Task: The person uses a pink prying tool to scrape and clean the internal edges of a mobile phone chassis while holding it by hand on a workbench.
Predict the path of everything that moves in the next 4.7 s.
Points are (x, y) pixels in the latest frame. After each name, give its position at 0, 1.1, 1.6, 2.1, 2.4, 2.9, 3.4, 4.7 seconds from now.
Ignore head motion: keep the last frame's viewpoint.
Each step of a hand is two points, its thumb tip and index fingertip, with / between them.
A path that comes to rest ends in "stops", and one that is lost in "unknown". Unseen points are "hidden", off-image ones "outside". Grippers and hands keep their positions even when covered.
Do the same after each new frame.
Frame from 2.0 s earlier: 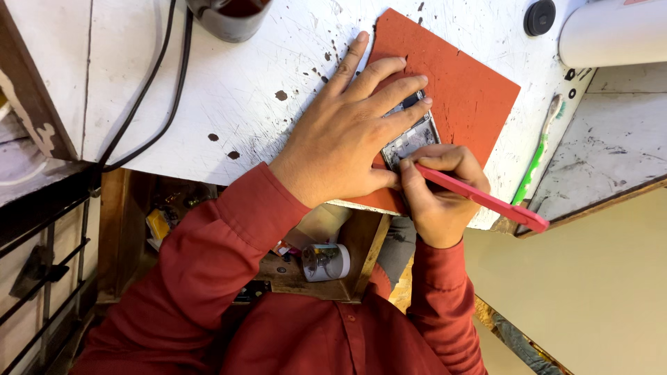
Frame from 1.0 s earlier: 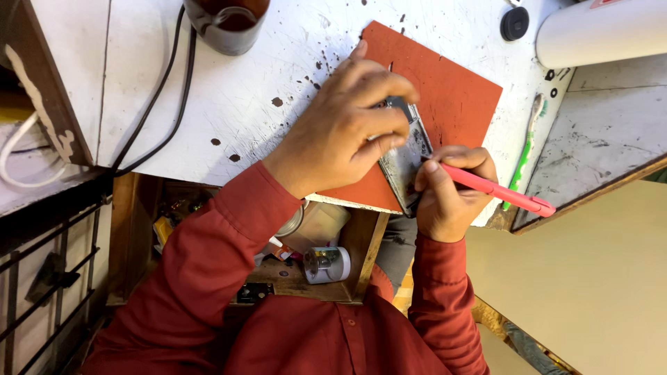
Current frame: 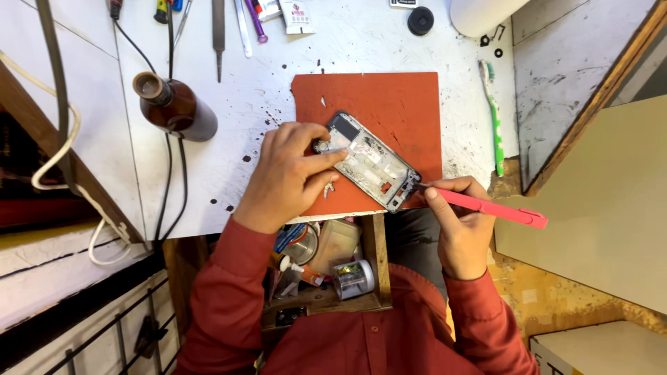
pink prying tool: (483, 206) (470, 194) (468, 188) (450, 172) (406, 167) (393, 171) (398, 174) (399, 175)
phone chassis: (368, 161) (370, 166) (352, 157) (348, 161) (350, 168) (348, 166) stops
left hand: (338, 178)/(342, 154) (308, 193)/(307, 165) (326, 177)/(326, 116) (355, 199)/(319, 148) (339, 186)/(326, 157) (334, 181)/(320, 156) stops
right hand: (429, 192)/(437, 189) (427, 182)/(433, 182) (423, 176)/(429, 177) (395, 165)/(405, 159) (352, 170)/(363, 164) (345, 165)/(354, 161) (347, 165)/(357, 162) (350, 164)/(360, 163)

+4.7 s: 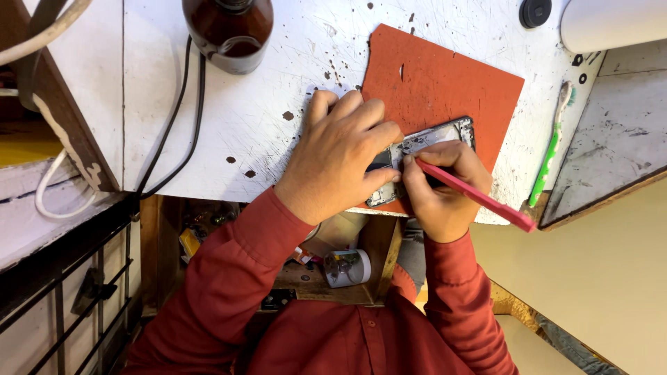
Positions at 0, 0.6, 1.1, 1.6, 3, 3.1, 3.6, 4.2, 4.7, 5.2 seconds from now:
pink prying tool: (472, 193) (468, 194) (470, 192) (465, 192) (466, 195) (462, 195) (467, 196) (466, 192) (487, 190) (489, 191)
phone chassis: (414, 161) (415, 161) (416, 161) (418, 161) (417, 162) (417, 162) (418, 164) (430, 160) (401, 157) (389, 152)
left hand: (394, 177)/(389, 144) (396, 178)/(392, 142) (397, 176)/(392, 145) (398, 174)/(393, 145) (397, 177)/(393, 146) (396, 175)/(393, 147) (398, 178)/(393, 147) (402, 172)/(407, 141) (381, 151)/(381, 136) (363, 150)/(364, 130)
right hand: (412, 157)/(427, 161) (414, 155)/(429, 161) (410, 156)/(427, 162) (410, 153)/(425, 161) (411, 155)/(425, 163) (412, 154)/(427, 164) (415, 156)/(428, 164) (424, 157)/(433, 160) (447, 169)/(457, 172) (454, 173)/(461, 175)

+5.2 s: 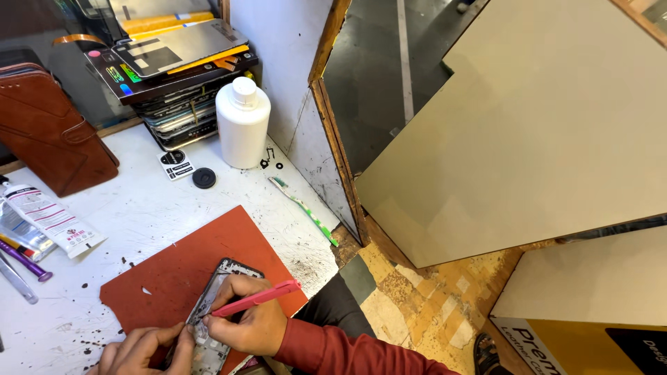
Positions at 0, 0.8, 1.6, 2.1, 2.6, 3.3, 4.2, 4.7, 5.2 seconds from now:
pink prying tool: (253, 299) (241, 308) (258, 290) (266, 301) (252, 313) (251, 324) stops
phone chassis: (216, 318) (209, 323) (213, 330) (213, 330) (223, 330) stops
left hand: (188, 341)/(177, 329) (185, 331)/(179, 312) (154, 327)/(152, 343) (150, 354)/(147, 348) (176, 355)/(173, 353) (171, 355)/(170, 354) (176, 355)/(175, 356) stops
right hand: (208, 321)/(220, 314) (195, 338)/(203, 325) (215, 325)/(226, 313) (218, 334)/(226, 325) (207, 340)/(211, 331) (202, 341)/(212, 333) (205, 335)/(215, 331) (202, 344)/(213, 338) (204, 334)/(216, 330)

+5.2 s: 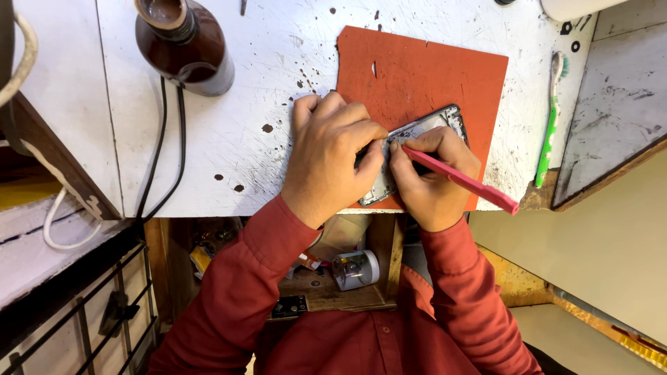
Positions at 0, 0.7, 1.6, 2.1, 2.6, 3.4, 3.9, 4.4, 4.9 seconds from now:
pink prying tool: (457, 177) (498, 159) (466, 156) (481, 167) (465, 167) (469, 167) (460, 166) (462, 172) (453, 149)
phone chassis: (407, 155) (402, 149) (398, 146) (409, 146) (416, 150) (412, 145) (411, 144) (413, 146) (428, 148)
left hand: (380, 143)/(379, 143) (385, 135)/(379, 139) (387, 147)/(392, 141) (393, 142)/(400, 134) (384, 137)/(401, 111) (377, 132)/(392, 112) (376, 129)/(390, 113) (379, 131)/(392, 119) (391, 141)/(393, 132)
right hand: (397, 144)/(415, 151) (431, 135)/(443, 139) (424, 131)/(428, 124) (431, 144)/(439, 136) (405, 157)/(420, 148) (403, 143)/(420, 142) (399, 144)/(415, 143) (405, 142)/(420, 143) (403, 140)/(413, 142)

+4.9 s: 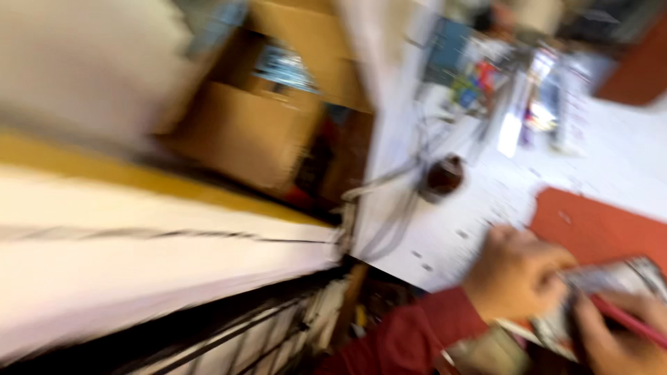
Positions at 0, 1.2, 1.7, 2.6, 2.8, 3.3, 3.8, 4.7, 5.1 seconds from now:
pink prying tool: (634, 323) (585, 297) (608, 313) outside outside outside outside outside outside
phone chassis: (602, 302) (591, 300) (600, 324) (614, 333) (614, 333) (614, 333) (614, 333) (614, 333) (624, 332)
left hand: (564, 279)/(566, 273) (552, 303)/(553, 293) (571, 312)/(568, 303) outside outside outside outside outside outside
right hand: (569, 293)/(581, 299) (570, 279)/(584, 293) (566, 293)/(581, 300) (612, 333)/(629, 343) (613, 327)/(632, 337) (616, 316)/(631, 329) (615, 323)/(633, 341) (609, 322)/(627, 338) (659, 332)/outside

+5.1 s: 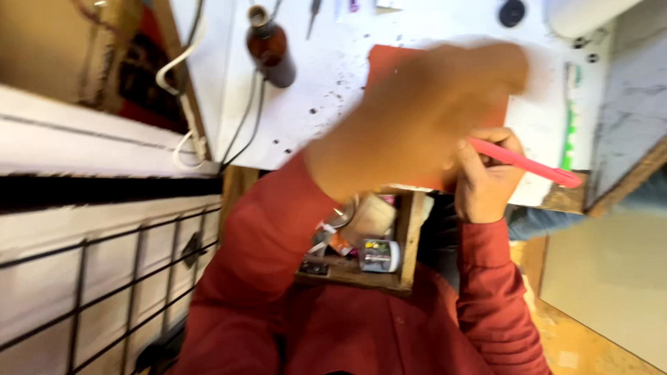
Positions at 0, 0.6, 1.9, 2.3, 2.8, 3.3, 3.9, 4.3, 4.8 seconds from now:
pink prying tool: (521, 161) (510, 149) hidden outside (535, 86) (518, 80) (580, 112) (579, 126) (588, 126)
phone chassis: (441, 136) (441, 120) (473, 103) stops
left hand: (466, 93)/(467, 87) (420, 126)/(424, 118) (374, 100)/(375, 95) (335, 53)/(339, 55) (406, 17)/(401, 22) unknown
right hand: (479, 137)/(494, 127) (457, 131)/(467, 127) unknown

